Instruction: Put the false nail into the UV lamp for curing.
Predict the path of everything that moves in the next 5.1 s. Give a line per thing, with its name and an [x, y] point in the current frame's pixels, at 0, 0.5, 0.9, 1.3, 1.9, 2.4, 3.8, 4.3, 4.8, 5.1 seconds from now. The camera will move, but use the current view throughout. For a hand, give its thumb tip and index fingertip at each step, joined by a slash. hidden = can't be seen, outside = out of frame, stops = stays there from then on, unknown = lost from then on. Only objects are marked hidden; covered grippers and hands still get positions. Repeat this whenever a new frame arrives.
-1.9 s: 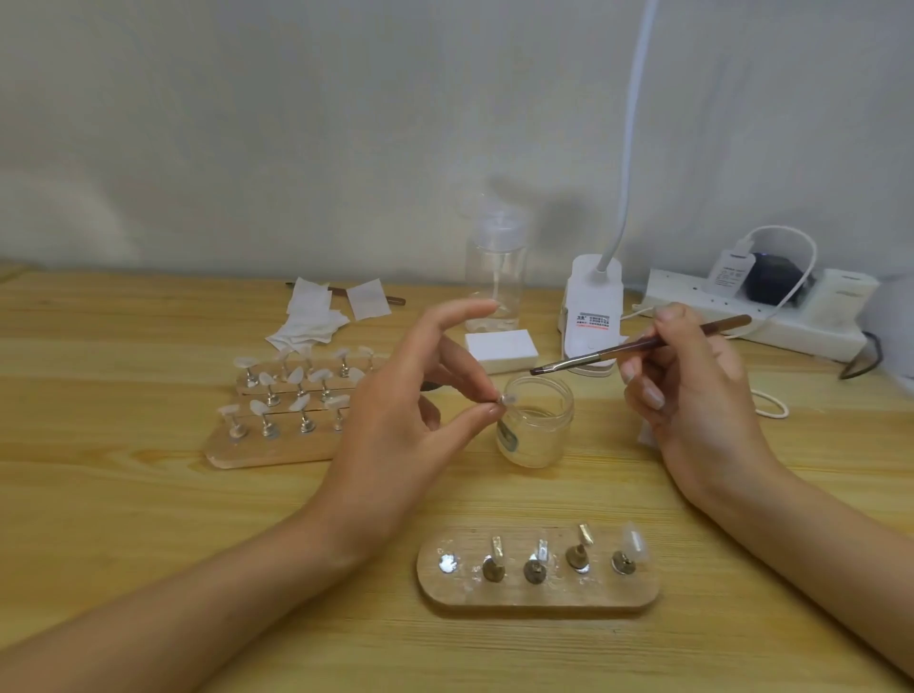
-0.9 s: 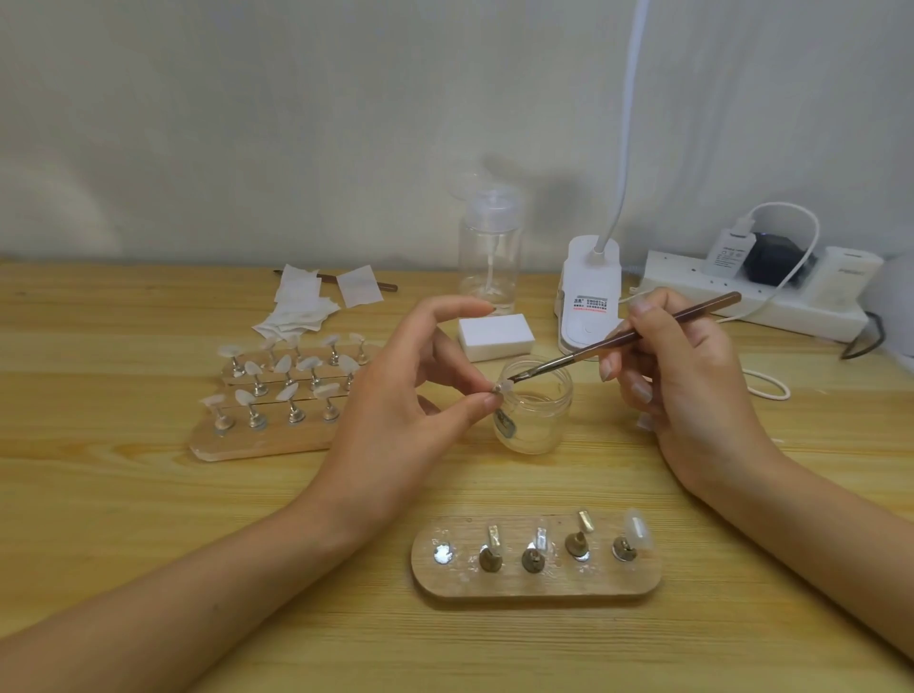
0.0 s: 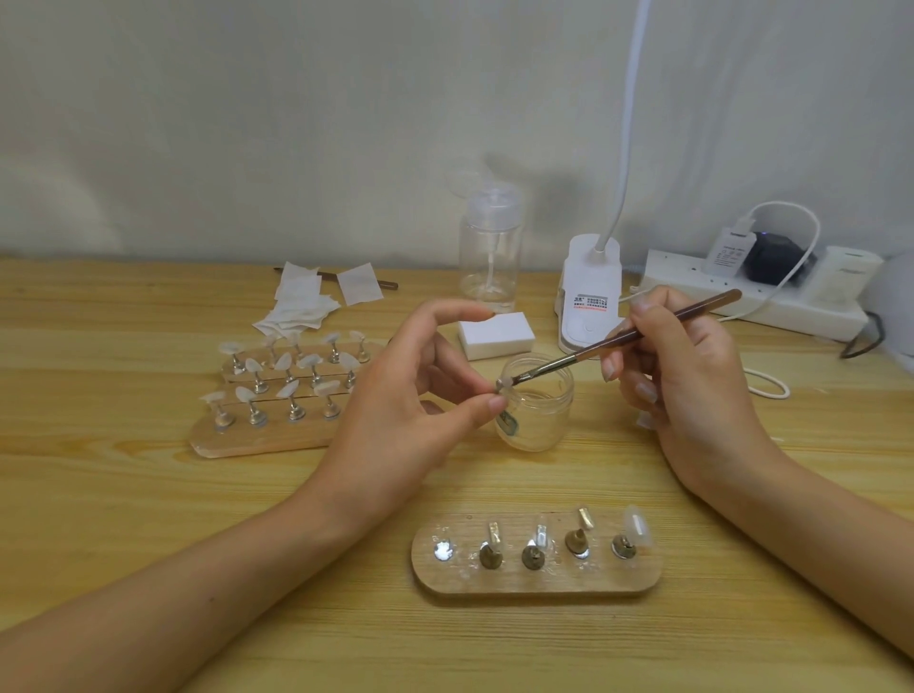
brown-handled nail brush: [626, 337] [625, 333] [623, 335] [628, 338] [626, 338] [650, 322] [733, 477] [724, 374] [710, 222] [653, 271]
narrow false nail on metal holder: [503, 389] [503, 388] [502, 387] [504, 391] [500, 390] [461, 388] [454, 553] stops
wide false nail on metal holder: [630, 536] [630, 536] [630, 536] [630, 536] [630, 536] [630, 536] [658, 563] [616, 459] [569, 340] [545, 350]
left hand: [508, 399]/[499, 312] [513, 404]/[500, 315] [515, 404]/[502, 315] [511, 404]/[505, 317] [503, 398]/[497, 315] [501, 413]/[478, 242] [497, 579]/[504, 405] unknown
right hand: [634, 294]/[637, 331] [636, 291]/[639, 330] [629, 295]/[630, 331] [636, 295]/[634, 330] [631, 293]/[637, 333] [665, 281]/[656, 312] [603, 541]/[653, 508] unknown

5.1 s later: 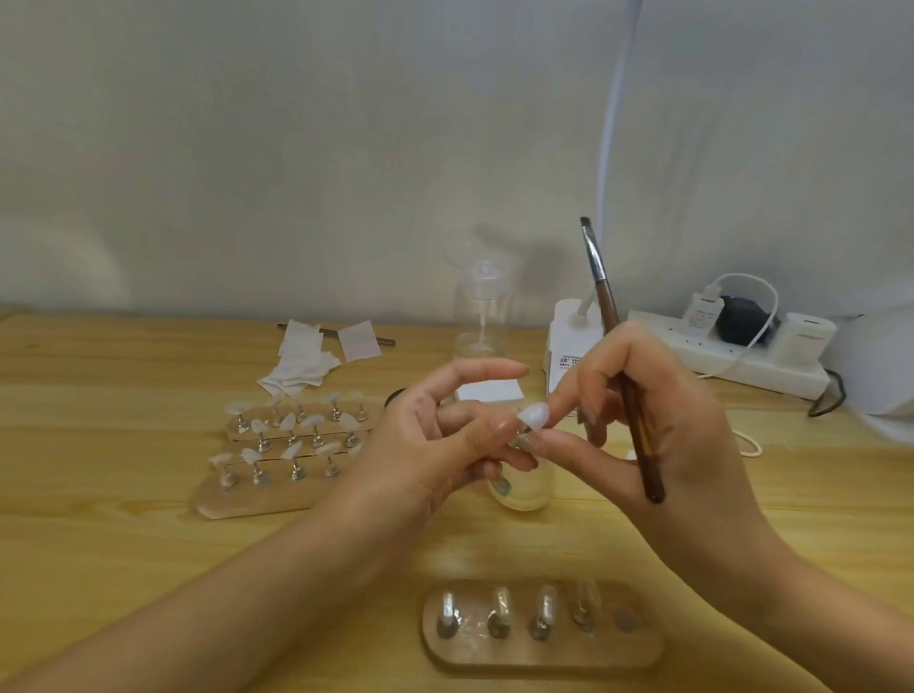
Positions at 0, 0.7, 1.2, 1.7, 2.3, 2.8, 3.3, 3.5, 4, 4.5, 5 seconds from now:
brown-handled nail brush: [620, 360] [672, 374] [652, 376] [640, 380] [622, 393] [604, 398] [598, 400] [611, 393] stops
wide false nail on metal holder: [530, 421] [468, 393] [475, 396] [496, 414] [502, 443] stops
left hand: [537, 420]/[537, 371] [480, 423]/[485, 400] [487, 415]/[487, 406] [498, 419]/[497, 417] [496, 444]/[485, 449] [498, 447]/[489, 453] [498, 447]/[489, 453] [499, 448]/[491, 455] [499, 449]/[491, 454] [502, 447]/[491, 454] [506, 458]/[495, 457]
right hand: [512, 434]/[581, 409] [688, 352]/[625, 357] [694, 342]/[618, 336] [645, 369]/[647, 380] [625, 366]/[628, 389] [611, 378]/[616, 396] [605, 378]/[610, 398] [617, 373]/[622, 392] stops

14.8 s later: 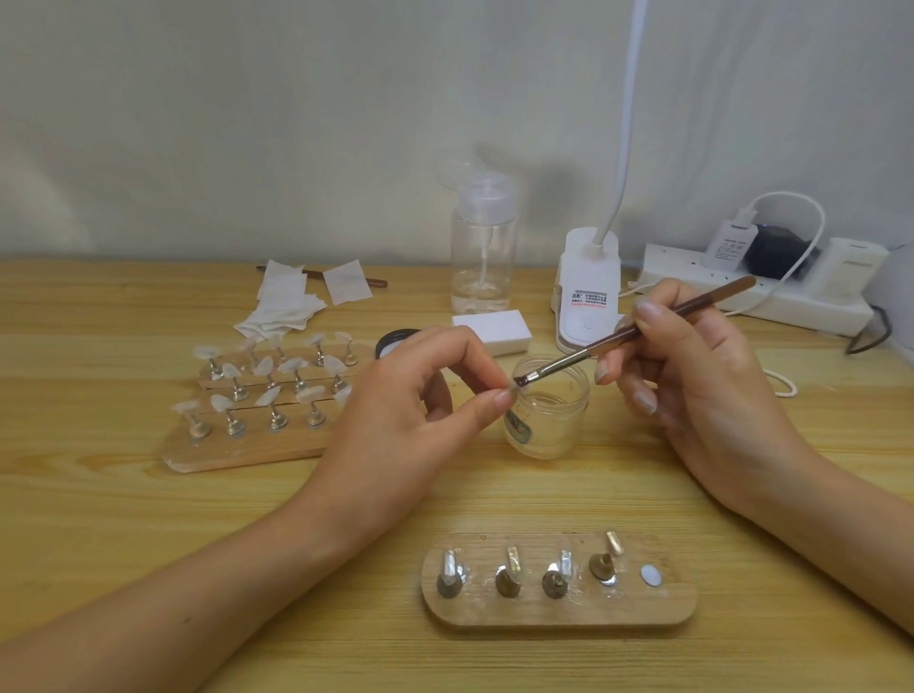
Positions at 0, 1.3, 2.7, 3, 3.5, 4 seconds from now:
brown-handled nail brush: [636, 330] [641, 331] [646, 334] [646, 333] [649, 334] [659, 332]

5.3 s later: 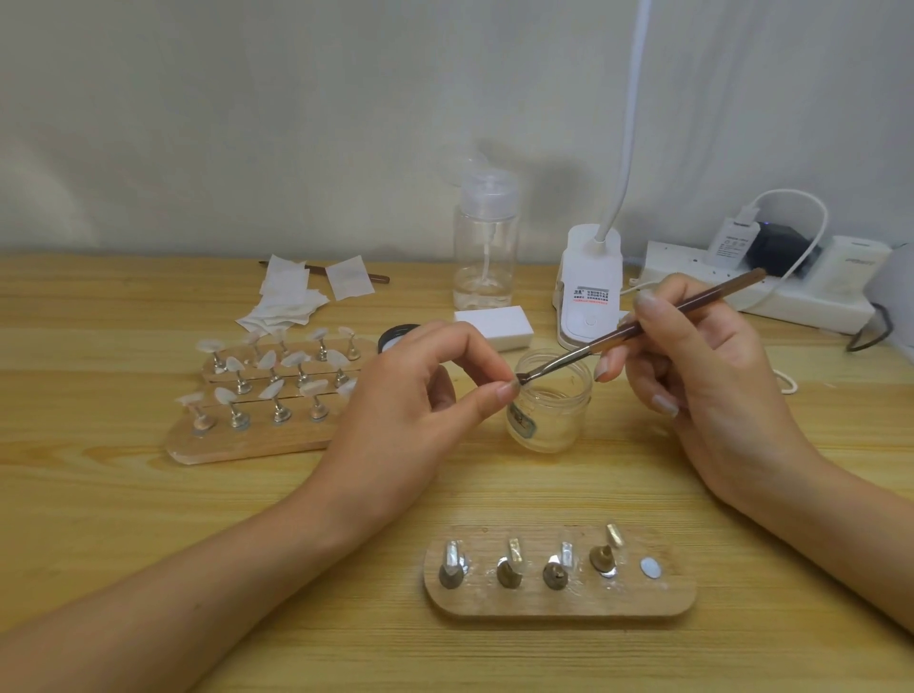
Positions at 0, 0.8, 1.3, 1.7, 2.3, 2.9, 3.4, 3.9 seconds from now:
brown-handled nail brush: [643, 326] [643, 322] [645, 325] [653, 319] [662, 319] stops

